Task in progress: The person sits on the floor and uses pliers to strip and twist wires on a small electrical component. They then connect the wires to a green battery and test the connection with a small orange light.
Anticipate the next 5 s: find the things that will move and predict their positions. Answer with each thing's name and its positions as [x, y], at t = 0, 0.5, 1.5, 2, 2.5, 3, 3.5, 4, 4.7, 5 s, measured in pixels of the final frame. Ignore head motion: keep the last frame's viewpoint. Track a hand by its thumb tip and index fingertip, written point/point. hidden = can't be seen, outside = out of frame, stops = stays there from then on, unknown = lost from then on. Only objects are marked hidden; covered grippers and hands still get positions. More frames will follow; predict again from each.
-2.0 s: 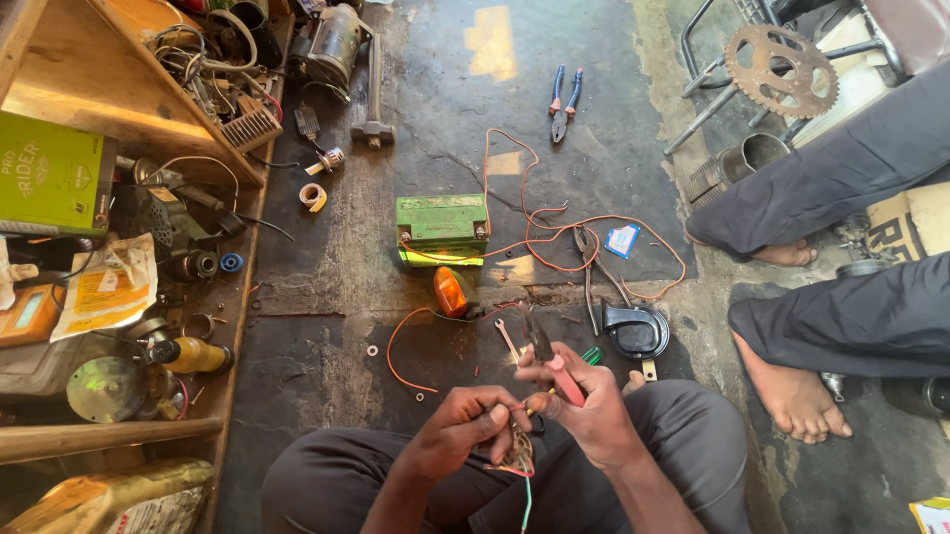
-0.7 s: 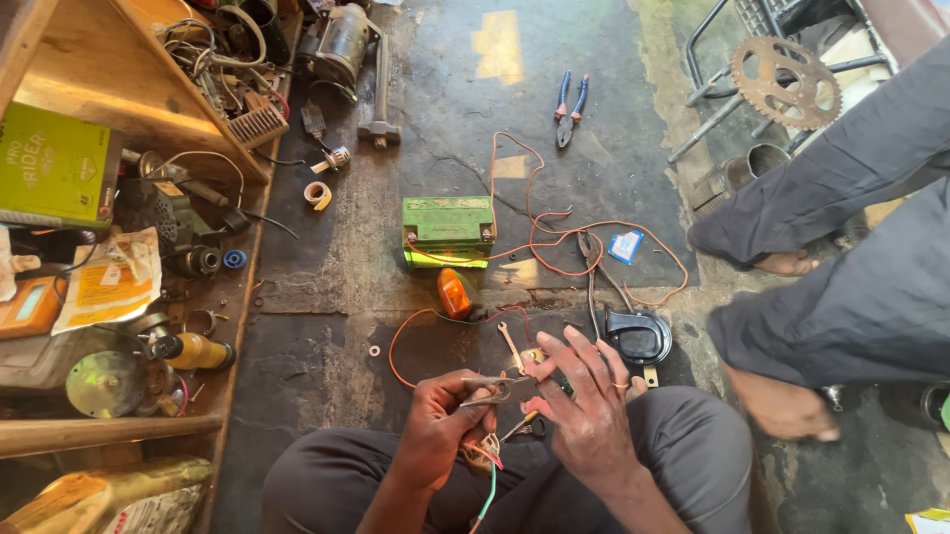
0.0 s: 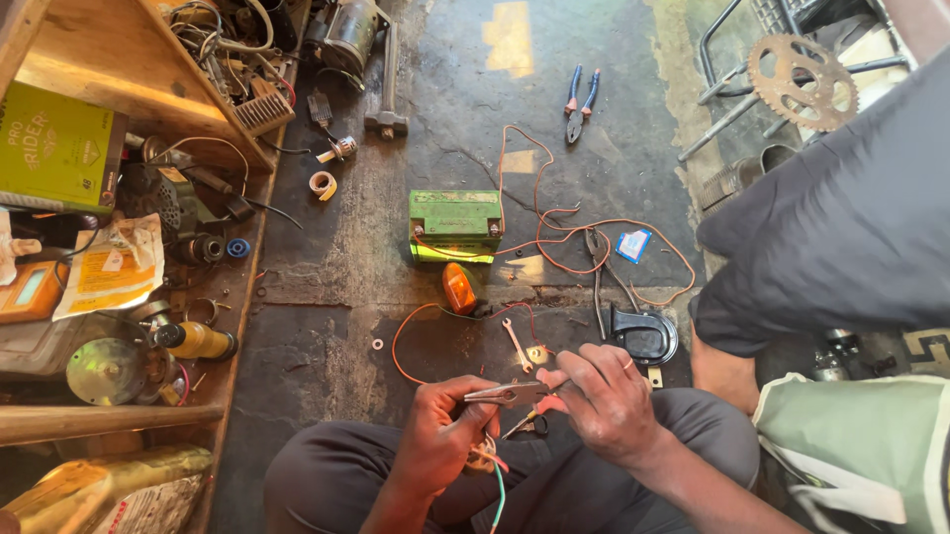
red-handled long-nose pliers: [531, 392] [576, 352] [537, 373] [541, 378] [532, 373] [534, 374] [539, 371] [571, 359] [576, 325] [526, 397]
small metal switch with coloured wires: [482, 449] [490, 431] [503, 425] [506, 450] [500, 431] [497, 431] [499, 420] [510, 407] [488, 407] [456, 381]
left hand: [496, 399]/[509, 402] [487, 385]/[499, 382] [519, 400]/[519, 382] [529, 421]/[532, 414] [496, 386]/[502, 377] [497, 386]/[505, 375] [501, 377]/[507, 383] [501, 380]/[510, 391] [489, 368]/[502, 361] [482, 367]/[477, 338]
right hand: [544, 406]/[549, 372] [575, 388]/[557, 383] [540, 392]/[538, 388] [551, 390]/[543, 388] [535, 387]/[530, 344] [539, 389]/[541, 357] [546, 391]/[545, 369] [568, 371]/[562, 397] [575, 368]/[552, 353] [559, 463]/[503, 413]

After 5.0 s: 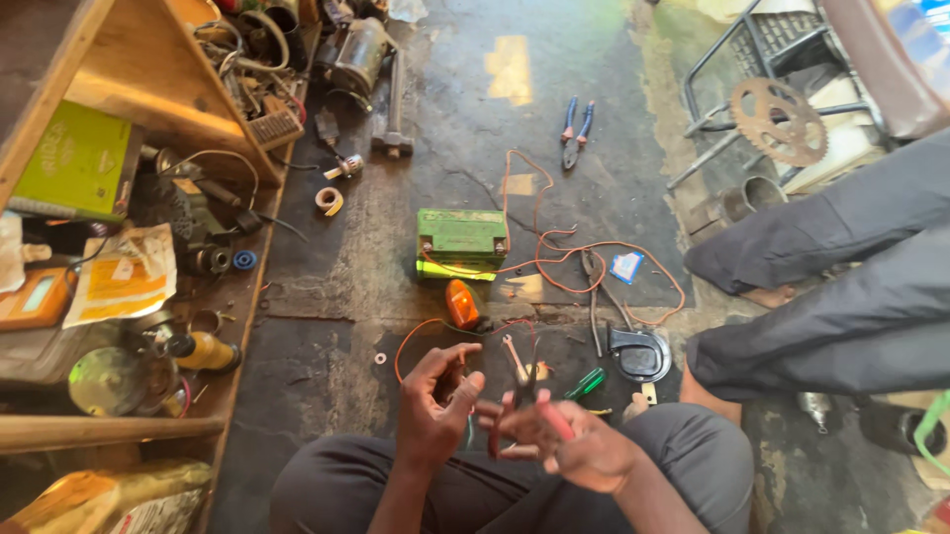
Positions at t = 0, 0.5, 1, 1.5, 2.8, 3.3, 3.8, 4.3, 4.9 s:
red-handled long-nose pliers: [534, 405] [505, 411] [577, 340] [572, 368] [578, 349] stops
small metal switch with coloured wires: [457, 392] [466, 399] [442, 390] [445, 393] [489, 419] [470, 410] [459, 400] [485, 382] [474, 379]
left hand: [482, 378]/[478, 349] [469, 370]/[463, 344] [414, 351]/[432, 337] [423, 353]/[433, 333] [492, 376]/[483, 334] [466, 372]/[449, 333] [455, 363]/[434, 325] [477, 367]/[477, 345] [492, 351]/[484, 383]
right hand: [557, 473]/[502, 424] [536, 473]/[480, 424] [598, 361]/[591, 365] [580, 404]/[576, 376] [504, 355]/[507, 360] [499, 359]/[498, 346] [479, 398]/[481, 388] [498, 395]/[498, 387] [523, 350]/[521, 349]

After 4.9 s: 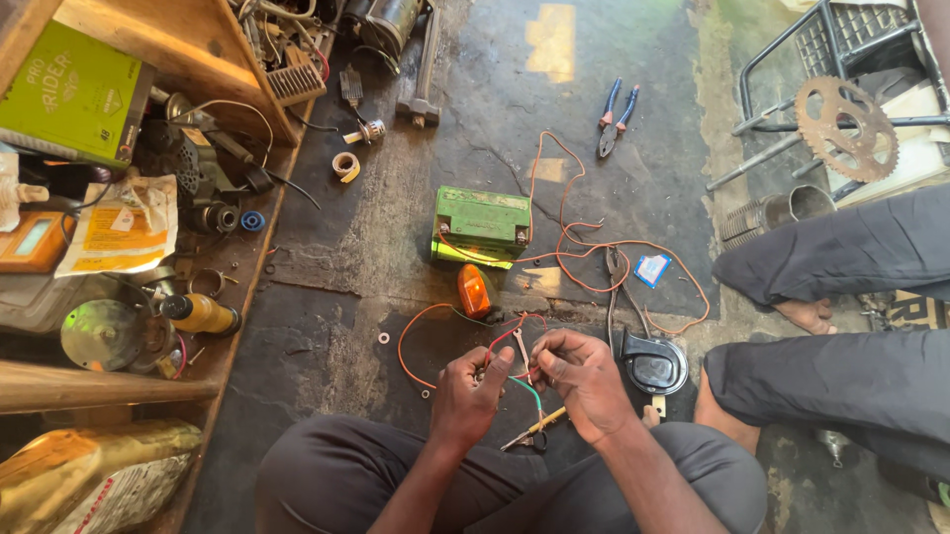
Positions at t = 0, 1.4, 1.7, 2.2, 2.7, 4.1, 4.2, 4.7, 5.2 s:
small metal switch with coloured wires: [487, 378] [422, 368] [427, 381] [315, 367] [300, 355] [521, 400] [522, 397] [519, 401] [503, 402]
thick orange battery lead: [560, 257] [584, 243] [581, 246] [410, 349] [437, 330] [529, 309] [536, 312] [510, 317] [493, 318]
left hand: [509, 352]/[496, 383] [437, 338]/[439, 364] [448, 367]/[457, 360] [305, 330]/[314, 331] [277, 318]/[291, 317] [530, 407]/[553, 396] [531, 408]/[550, 394] [529, 403]/[533, 397] [518, 370]/[526, 369]
right hand: [543, 355]/[540, 353] [597, 239]/[606, 239] [602, 238]/[600, 236] [582, 425]/[568, 417] [710, 331]/[693, 322] [616, 332]/[602, 317] [602, 344]/[587, 326] [557, 383]/[544, 374] [542, 375]/[529, 317]

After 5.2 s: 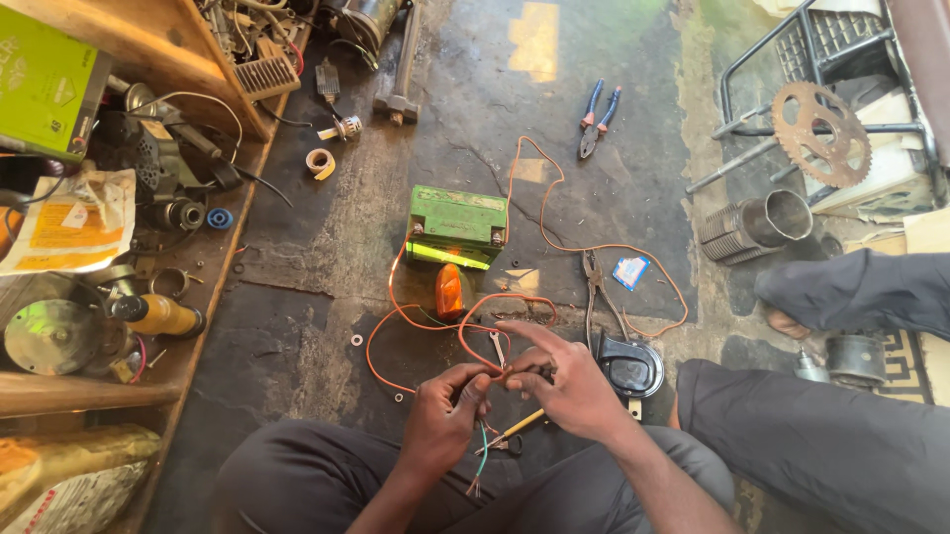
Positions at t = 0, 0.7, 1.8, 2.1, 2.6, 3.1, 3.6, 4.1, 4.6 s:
red-handled long-nose pliers: [569, 377] [569, 377] [569, 377] [553, 371] [567, 339] [470, 382] [468, 370] [477, 371] [534, 357]
small metal switch with coloured wires: [472, 409] [460, 435] [442, 433] stops
thick orange battery lead: [465, 323] [493, 320] [336, 302] [214, 260] [278, 319] [276, 330] [286, 329] [290, 339] [340, 365]
left hand: [488, 377]/[497, 376] [483, 416]/[475, 418] [268, 352]/[265, 342] [214, 392]/[221, 348] [411, 345]/[418, 333] [426, 339]/[425, 325] [448, 358]/[448, 344] [455, 358]/[454, 348] [454, 357]/[457, 351]
right hand: [512, 383]/[500, 323] [549, 347]/[544, 297] [548, 361]/[572, 327] [558, 392]/[574, 352] [569, 320]/[561, 321] [495, 433]/[471, 397] [491, 410]/[461, 383] [484, 395]/[494, 404] [520, 398]/[510, 354]

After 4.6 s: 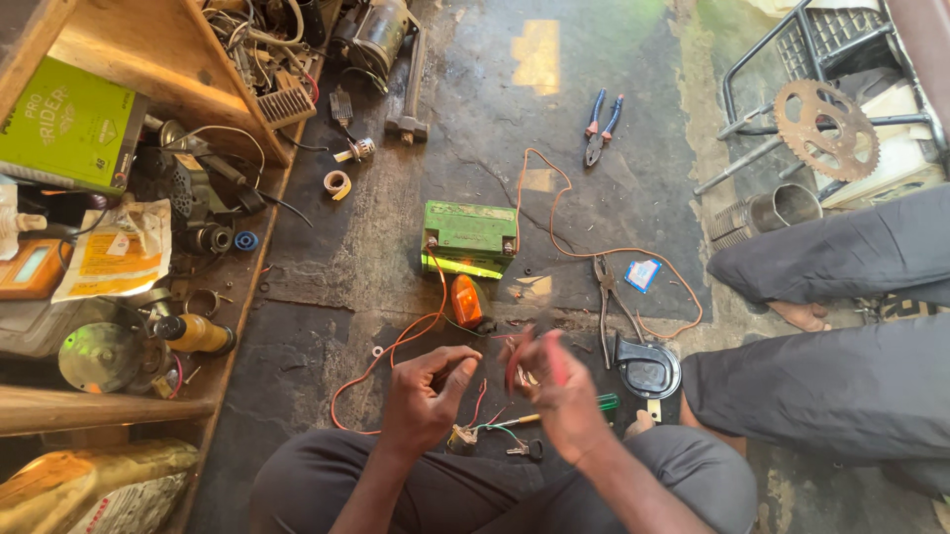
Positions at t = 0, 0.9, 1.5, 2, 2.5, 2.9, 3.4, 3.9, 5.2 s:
red-handled long-nose pliers: [546, 353] [488, 379] [488, 380] [496, 373] [509, 373] [504, 373] [502, 382] [489, 420] [553, 363]
thick orange battery lead: [364, 374] [351, 380] [356, 380] [373, 397] [388, 391] [384, 386] [400, 386] [432, 347] [398, 341]
left hand: [471, 363]/[474, 357] [461, 363]/[458, 351] [460, 370]/[462, 355] [437, 343]/[450, 324] [467, 363]/[472, 361] [494, 381]/[483, 371] [504, 379]/[455, 391] [457, 341]/[424, 373] [397, 332]/[396, 327]
right hand: [538, 401]/[525, 359] [514, 424]/[474, 386] [517, 422]/[479, 397] [509, 415]/[490, 408] [519, 398]/[494, 390] [516, 395]/[502, 394] [500, 381]/[485, 404] [484, 393]/[459, 418] [494, 394]/[481, 386]

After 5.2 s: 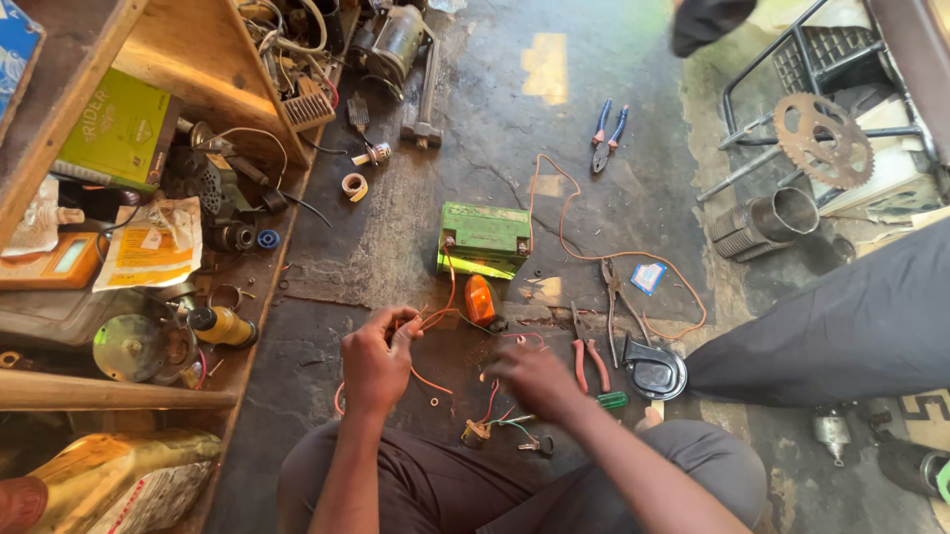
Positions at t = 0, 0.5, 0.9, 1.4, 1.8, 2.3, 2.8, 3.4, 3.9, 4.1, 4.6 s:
small metal switch with coloured wires: [478, 433] [475, 430] [482, 414] stops
green battery: [484, 239] [484, 239] [484, 239] [448, 230] [455, 294] [487, 308] stops
orange indicator light with wires: [479, 300] [479, 300] [479, 300] [479, 300] [479, 300] [479, 300] hidden hidden [594, 373] [624, 373] [623, 379]
thick orange battery lead: [416, 331] [376, 358] [316, 365] [293, 379] [270, 412] [387, 445] [392, 439] [360, 422] [358, 374] [357, 376] [398, 390]
left hand: [415, 323]/[414, 317] [277, 350]/[275, 325] [231, 393]/[221, 381] [281, 399]/[277, 388] [306, 421]/[304, 409] [367, 436]/[361, 418] [267, 486]/[252, 461] outside outside/[58, 524] [41, 524]/[63, 515] [306, 327]/[301, 313]
right hand: [504, 385]/[492, 377] [496, 434]/[488, 430] [488, 325]/[480, 296] [480, 263]/[468, 200] [502, 313]/[476, 253] [442, 409]/[430, 376] [455, 369]/[447, 366] [467, 396]/[467, 387] [667, 338]/[666, 339] [704, 339]/[699, 331] [715, 363]/[718, 337]

